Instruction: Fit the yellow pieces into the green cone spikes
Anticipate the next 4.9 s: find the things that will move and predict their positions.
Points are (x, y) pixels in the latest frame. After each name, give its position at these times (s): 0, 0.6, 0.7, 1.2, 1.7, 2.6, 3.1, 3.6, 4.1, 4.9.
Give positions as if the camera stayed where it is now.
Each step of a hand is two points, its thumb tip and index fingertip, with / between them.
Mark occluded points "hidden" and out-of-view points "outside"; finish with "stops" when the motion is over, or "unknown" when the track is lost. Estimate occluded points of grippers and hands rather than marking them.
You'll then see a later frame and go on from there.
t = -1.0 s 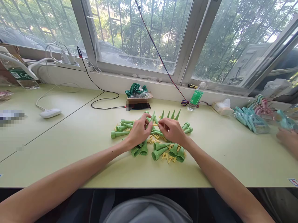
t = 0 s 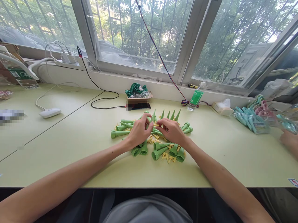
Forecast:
right hand: (156, 128)/(157, 127) (156, 127)/(157, 127) (156, 126)/(158, 127) (156, 127)/(158, 129) (156, 128)/(157, 127) (157, 126)/(163, 132) (157, 128)/(158, 128) (157, 126)/(160, 132) (157, 127)/(158, 129) (156, 128)/(157, 127)

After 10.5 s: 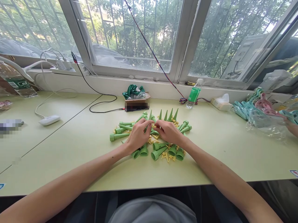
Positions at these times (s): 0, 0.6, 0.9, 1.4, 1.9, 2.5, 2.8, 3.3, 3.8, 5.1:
green cone spike: (149, 119) (151, 119) (151, 119) (152, 120) (156, 125) (165, 120) stops
green cone spike: hidden hidden hidden hidden hidden (165, 136) (165, 136) (165, 136) (165, 136) (160, 133)
left hand: (152, 125)/(155, 123) (152, 125)/(156, 123) (152, 125)/(156, 124) (153, 126)/(154, 115) (156, 130)/(156, 120) (154, 128)/(156, 127) (154, 129)/(156, 128) (155, 129)/(156, 128) stops
right hand: (155, 128)/(157, 130) (155, 127)/(160, 131) (155, 127)/(159, 132) (159, 120)/(162, 128) (159, 122)/(160, 125) (170, 112)/(171, 117) (166, 115)/(169, 120) (165, 117)/(168, 122) (165, 117)/(165, 119) (156, 133)/(154, 131)

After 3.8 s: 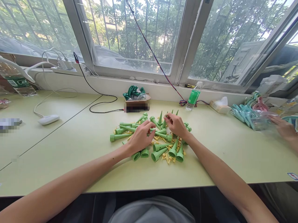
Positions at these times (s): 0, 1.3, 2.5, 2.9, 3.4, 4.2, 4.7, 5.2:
green cone spike: (165, 137) (159, 134) (161, 127) (157, 129) (156, 129) (151, 129) stops
right hand: (165, 118)/(165, 120) (156, 135)/(154, 132) (158, 124)/(158, 124) (157, 126)/(157, 126) (156, 127)/(157, 127) (162, 121)/(161, 122) (182, 114)/(181, 117) (177, 123)/(176, 125)

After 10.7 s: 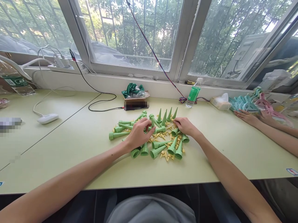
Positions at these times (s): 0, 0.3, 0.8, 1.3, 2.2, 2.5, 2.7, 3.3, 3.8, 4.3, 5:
small yellow plastic piece: hidden (174, 121) (173, 121) (167, 121) (158, 125) (158, 125) (158, 125) (158, 125) (157, 126) stops
right hand: (175, 121)/(174, 126) (175, 122)/(175, 127) (174, 122)/(174, 124) (168, 121)/(168, 124) (160, 126)/(159, 126) (160, 126)/(158, 126) (161, 126)/(158, 126) (160, 126)/(158, 128) (160, 125)/(160, 129) (158, 127)/(159, 130) (159, 127)/(164, 133)

